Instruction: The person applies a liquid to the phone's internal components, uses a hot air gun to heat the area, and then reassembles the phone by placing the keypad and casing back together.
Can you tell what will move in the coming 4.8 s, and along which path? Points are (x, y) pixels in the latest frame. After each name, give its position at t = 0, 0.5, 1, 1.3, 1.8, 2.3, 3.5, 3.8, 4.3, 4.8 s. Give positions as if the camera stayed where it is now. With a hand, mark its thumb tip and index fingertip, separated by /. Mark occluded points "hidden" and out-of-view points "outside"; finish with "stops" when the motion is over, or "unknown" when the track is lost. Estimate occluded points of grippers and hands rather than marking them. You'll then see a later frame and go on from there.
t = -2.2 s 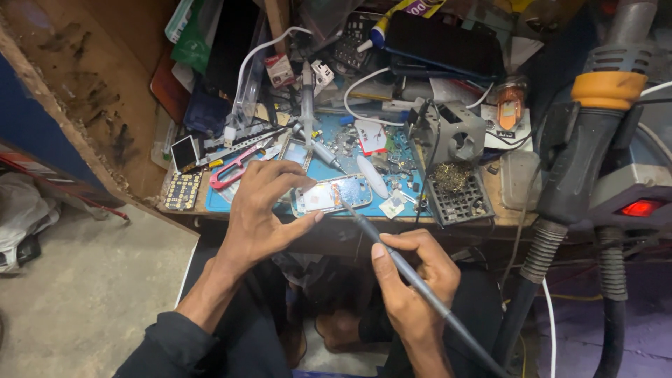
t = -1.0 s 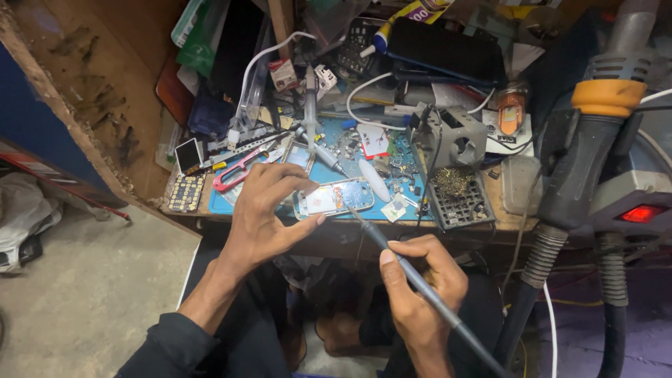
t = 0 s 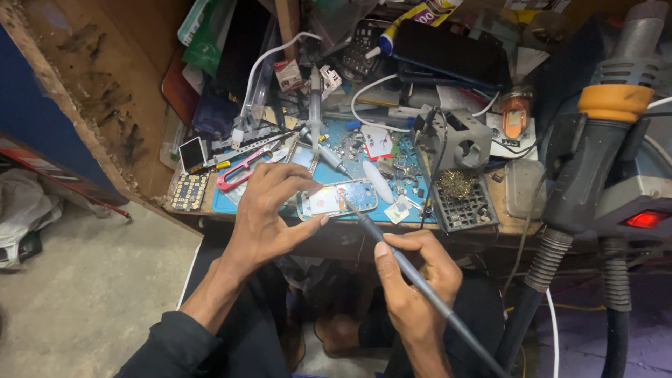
gray soldering iron: (418, 280) (416, 275) (414, 271) (414, 271) (425, 275) (437, 279) (511, 259) (509, 237) (512, 201) (499, 210)
right hand: (382, 245)/(389, 240) (379, 240)/(386, 232) (376, 236)/(383, 229) (374, 235)/(383, 229) (389, 240)/(397, 233) (407, 244)/(416, 236) (487, 219)/(503, 209) (481, 196)/(496, 191) (479, 167)/(489, 163) (471, 188)/(500, 173)

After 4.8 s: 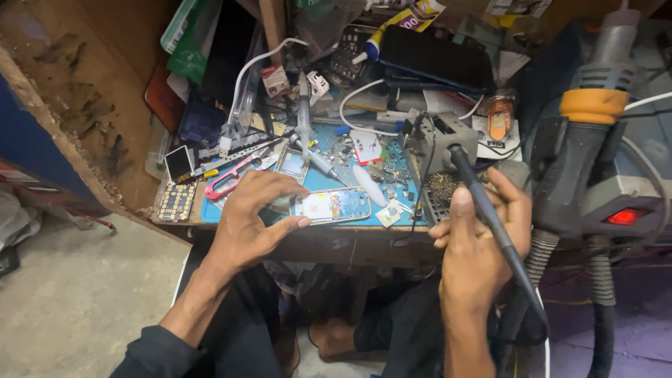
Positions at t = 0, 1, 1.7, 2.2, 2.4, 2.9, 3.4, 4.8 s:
small gray cleaning wad: hidden hidden hidden hidden hidden hidden (358, 160) (382, 230)
left hand: (304, 224)/(302, 194) (302, 224)/(300, 180) (301, 222)/(295, 179) (252, 177)/(260, 167) (218, 158)/(230, 150) (373, 169)/(379, 155) (363, 164)/(363, 159) (307, 202)/(305, 185)
right hand: (461, 190)/(488, 174) (355, 233)/(371, 203) (349, 241)/(372, 203) (353, 239)/(365, 219) (353, 241)/(363, 223) (351, 241)/(362, 223) (351, 240)/(361, 223) (380, 238)/(388, 219)

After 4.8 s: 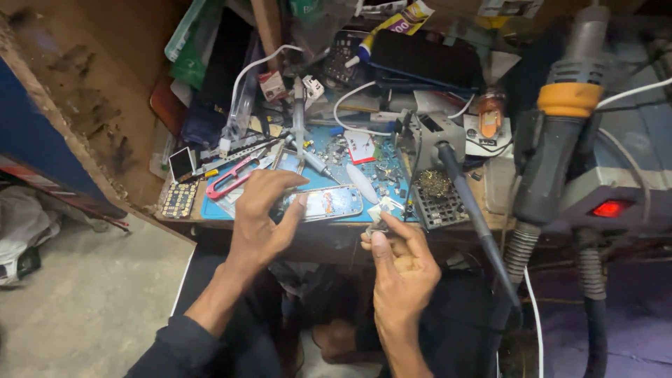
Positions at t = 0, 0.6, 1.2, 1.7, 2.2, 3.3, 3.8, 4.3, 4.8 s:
opened phone with blue circuit board: (326, 204) (316, 200) stops
small gray cleaning wad: (377, 227) (360, 209) (344, 199) (346, 215) (346, 195) (340, 212) (345, 218) (339, 196) (339, 202)
left hand: (303, 200)/(301, 183) (321, 225)/(312, 177) (323, 226)/(310, 170) (325, 225)/(314, 192) (326, 224)/(318, 206) stops
right hand: (375, 234)/(383, 216) (364, 217)/(368, 202) (350, 203)/(346, 191) (358, 219)/(347, 209) (358, 202)/(353, 190) (353, 215)/(339, 204) (357, 218)/(346, 206) (351, 200)/(340, 186) (351, 205)/(338, 194)

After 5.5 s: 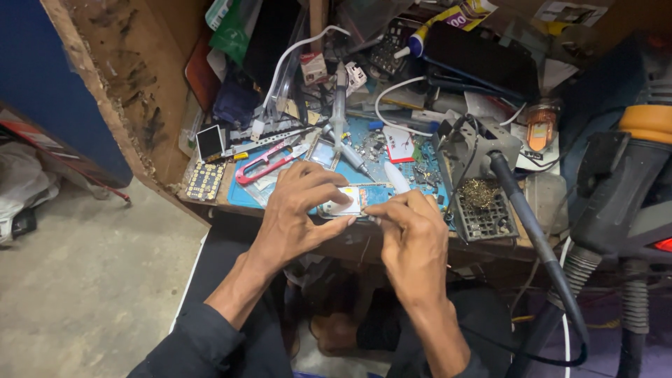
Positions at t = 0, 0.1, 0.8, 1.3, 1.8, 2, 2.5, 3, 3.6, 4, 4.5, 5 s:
small gray cleaning wad: (369, 216) (369, 217) (365, 195) (368, 201) (373, 217) (378, 197) (367, 193) (370, 205) (373, 218) (370, 189) (367, 198) (368, 201)
right hand: (382, 221)/(371, 207) (384, 223)/(372, 209) (378, 198)/(367, 184) (382, 206)/(370, 193) (387, 220)/(374, 206) (393, 202)/(382, 188) (381, 198)/(370, 185) (384, 209)/(372, 195) (387, 222)/(375, 208) (387, 197)/(379, 181) (380, 199)/(369, 188) (384, 204)/(369, 192)

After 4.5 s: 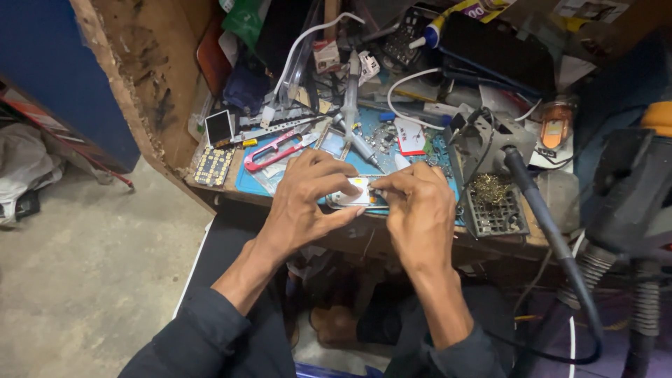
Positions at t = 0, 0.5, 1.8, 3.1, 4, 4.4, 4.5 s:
small gray cleaning wad: (374, 190) (375, 194) (387, 194) (380, 206) (379, 206) (398, 208) (394, 218)
left hand: (358, 212)/(352, 195) (358, 213)/(352, 195) (359, 212)/(351, 195) (356, 210)/(350, 192) (357, 211)/(351, 194) (357, 210)/(351, 184) (357, 208)/(351, 177)
right hand: (387, 192)/(376, 180) (391, 197)/(377, 185) (400, 199)/(390, 184) (392, 210)/(382, 197) (396, 210)/(385, 195) (406, 221)/(407, 204) (403, 231)/(405, 214)

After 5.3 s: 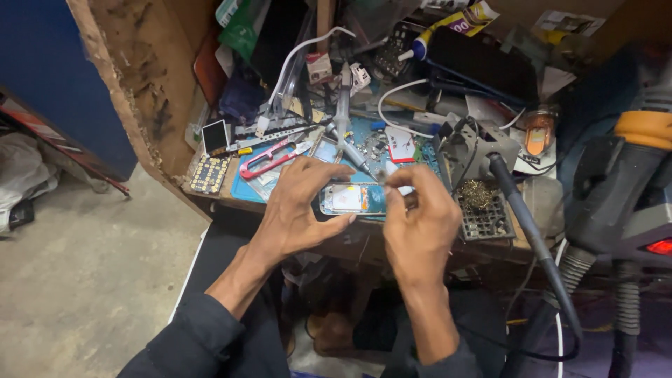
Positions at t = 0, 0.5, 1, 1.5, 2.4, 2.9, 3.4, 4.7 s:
left hand: (349, 219)/(349, 173) (349, 219)/(348, 175) (333, 207)/(337, 167) (331, 213)/(341, 166) (320, 202)/(331, 160) (324, 203)/(332, 158) (330, 197)/(330, 159) (337, 202)/(331, 187)
right hand: (390, 189)/(393, 178) (408, 175)/(409, 146) (402, 230)/(403, 210) (386, 236)/(396, 209) (383, 238)/(389, 214) (382, 238)/(385, 216) (381, 238)/(384, 216) (357, 215)/(365, 182)

